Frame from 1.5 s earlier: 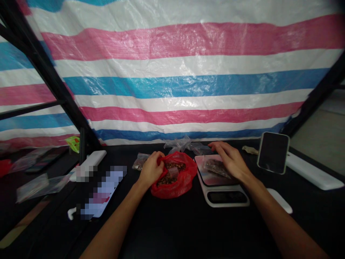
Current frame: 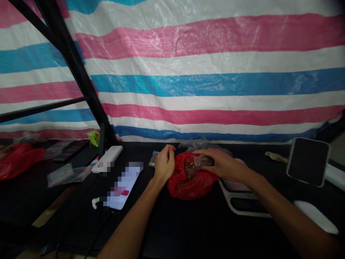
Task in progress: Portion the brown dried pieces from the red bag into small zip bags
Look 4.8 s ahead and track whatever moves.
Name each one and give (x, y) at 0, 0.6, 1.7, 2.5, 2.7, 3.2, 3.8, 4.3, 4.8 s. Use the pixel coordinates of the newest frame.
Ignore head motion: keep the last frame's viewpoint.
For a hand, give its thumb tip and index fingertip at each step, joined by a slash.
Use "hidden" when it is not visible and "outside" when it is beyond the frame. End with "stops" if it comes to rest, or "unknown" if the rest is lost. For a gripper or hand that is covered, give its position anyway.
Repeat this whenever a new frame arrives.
small zip bag filled with brown pieces: (204, 161) (203, 161) (235, 171) (233, 165) (232, 165) (210, 156) (207, 159) (234, 171) (234, 171)
right hand: (202, 165)/(192, 153) (201, 163)/(192, 155) (241, 153)/(235, 150) (229, 169)/(224, 151) (228, 168)/(224, 150) (208, 160)/(202, 144) (203, 160)/(195, 149) (229, 164)/(222, 153) (233, 157)/(226, 148)

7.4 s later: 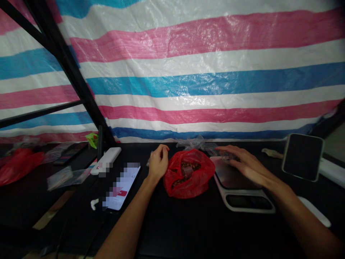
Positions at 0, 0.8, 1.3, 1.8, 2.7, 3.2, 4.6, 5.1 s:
small zip bag filled with brown pieces: (225, 156) (228, 168) (228, 168) (228, 168) (229, 160) (184, 153) (183, 156) (185, 158)
left hand: (165, 148)/(169, 152) (166, 148)/(169, 152) (165, 148)/(169, 152) (164, 147)/(168, 151) (165, 148)/(169, 152) (189, 158)/(186, 146) (184, 151)/(185, 155) (185, 152)/(187, 155)
right hand: (228, 160)/(215, 149) (204, 155)/(201, 155) (202, 162)/(198, 164) (199, 157)/(198, 158) (224, 163)/(219, 153) (186, 150)/(183, 137) (188, 152)/(190, 146) (189, 152)/(190, 147)

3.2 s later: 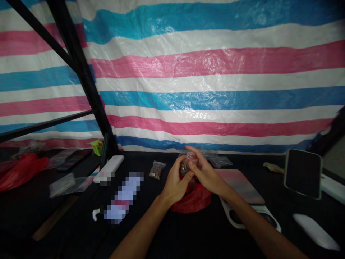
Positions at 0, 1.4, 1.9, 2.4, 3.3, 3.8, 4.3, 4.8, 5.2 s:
small zip bag filled with brown pieces: (187, 164) (187, 167) (189, 168) (190, 168) (181, 163) (167, 160) stops
small clear zip bag: hidden hidden hidden hidden hidden hidden (194, 155) (188, 164) (187, 168)
left hand: (193, 169)/(189, 157) (187, 162)/(188, 166) (188, 163)/(190, 166) (189, 164)/(191, 167) (175, 157)/(176, 162) (160, 155)/(158, 150) (190, 171)/(184, 152) (189, 171)/(190, 157) (187, 174)/(190, 157)
right hand: (189, 161)/(186, 148) (191, 163)/(193, 157) (192, 163)/(193, 158) (192, 165)/(194, 161) (197, 159)/(196, 154) (214, 162)/(214, 165) (202, 159)/(196, 157) (195, 168)/(190, 166) (191, 180)/(186, 167)

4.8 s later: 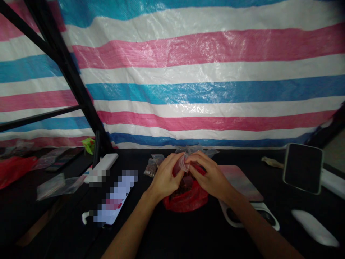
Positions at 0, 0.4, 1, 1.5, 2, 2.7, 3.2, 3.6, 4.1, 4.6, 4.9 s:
small clear zip bag: (184, 163) (183, 166) (172, 157) (170, 164) (173, 164) (175, 164) (173, 162) (171, 159) (175, 169) (174, 169) (176, 171)
small clear plastic scoop cup: (187, 181) (187, 181) (187, 181) (190, 176) (194, 175) (191, 176) (191, 175) (195, 169) (187, 167) (179, 168) (181, 170)
left hand: (184, 169)/(186, 155) (183, 172)/(185, 154) (176, 160)/(175, 152) (172, 176)/(173, 167) (178, 176)/(180, 165) (182, 176)/(182, 165) (183, 169)/(183, 162) (180, 163)/(177, 156) (183, 173)/(182, 161) (184, 172)/(182, 159) (186, 175)/(184, 158)
right hand: (191, 167)/(185, 164) (186, 179)/(181, 166) (191, 171)/(184, 165) (194, 181)/(187, 177) (199, 179)/(191, 175) (195, 182)/(185, 176) (191, 182)/(185, 177) (191, 174)/(188, 167) (184, 172)/(181, 162) (186, 171)/(176, 162) (186, 171)/(180, 168)

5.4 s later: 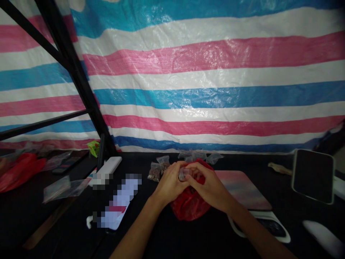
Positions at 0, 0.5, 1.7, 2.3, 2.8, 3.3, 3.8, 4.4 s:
small clear zip bag: (181, 174) (177, 170) (175, 179) (171, 173) (172, 169) (172, 167) (175, 171) (180, 176)
small clear plastic scoop cup: (188, 173) (195, 169) (197, 188) (200, 186) (191, 179) (190, 179) (190, 174) (186, 173)
red plastic bag of brown dried pieces: (191, 193) (191, 193) (195, 191) (195, 188) (193, 184) (192, 182) stops
left hand: (189, 178)/(189, 165) (187, 171)/(182, 170) (178, 192)/(180, 182) (173, 177)/(174, 172) (181, 177)/(180, 172) (183, 177)/(179, 168) unknown
right hand: (188, 175)/(186, 171) (198, 173)/(193, 167) (206, 191)/(199, 187) (207, 189)/(200, 185) (196, 186)/(189, 176) (190, 184)/(188, 178) (193, 179)/(190, 170) (188, 179)/(183, 169)

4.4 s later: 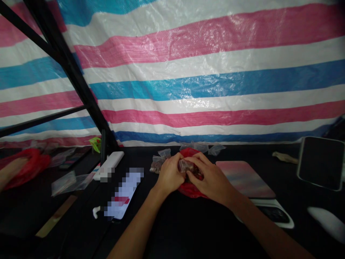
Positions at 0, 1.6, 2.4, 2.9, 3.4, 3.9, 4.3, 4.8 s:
small clear zip bag: (181, 168) (178, 164) (169, 158) (169, 157) (168, 157) (168, 157) (168, 156) (170, 157)
small clear plastic scoop cup: (187, 165) (195, 168) (196, 165) (192, 167) (192, 166) (196, 165) (192, 163) (192, 166)
left hand: (183, 171)/(186, 164) (186, 168)/(180, 164) (182, 159)/(175, 159) (179, 162)/(177, 159) (178, 162)/(175, 158) (178, 160)/(174, 156) (177, 159)/(174, 156) (180, 161)/(177, 157)
right hand: (190, 171)/(184, 161) (202, 172)/(193, 163) (202, 174)/(194, 164) (196, 173)/(190, 165) (196, 171)/(191, 165) (199, 170)/(191, 162) (194, 168)/(189, 159) (193, 170)/(188, 163)

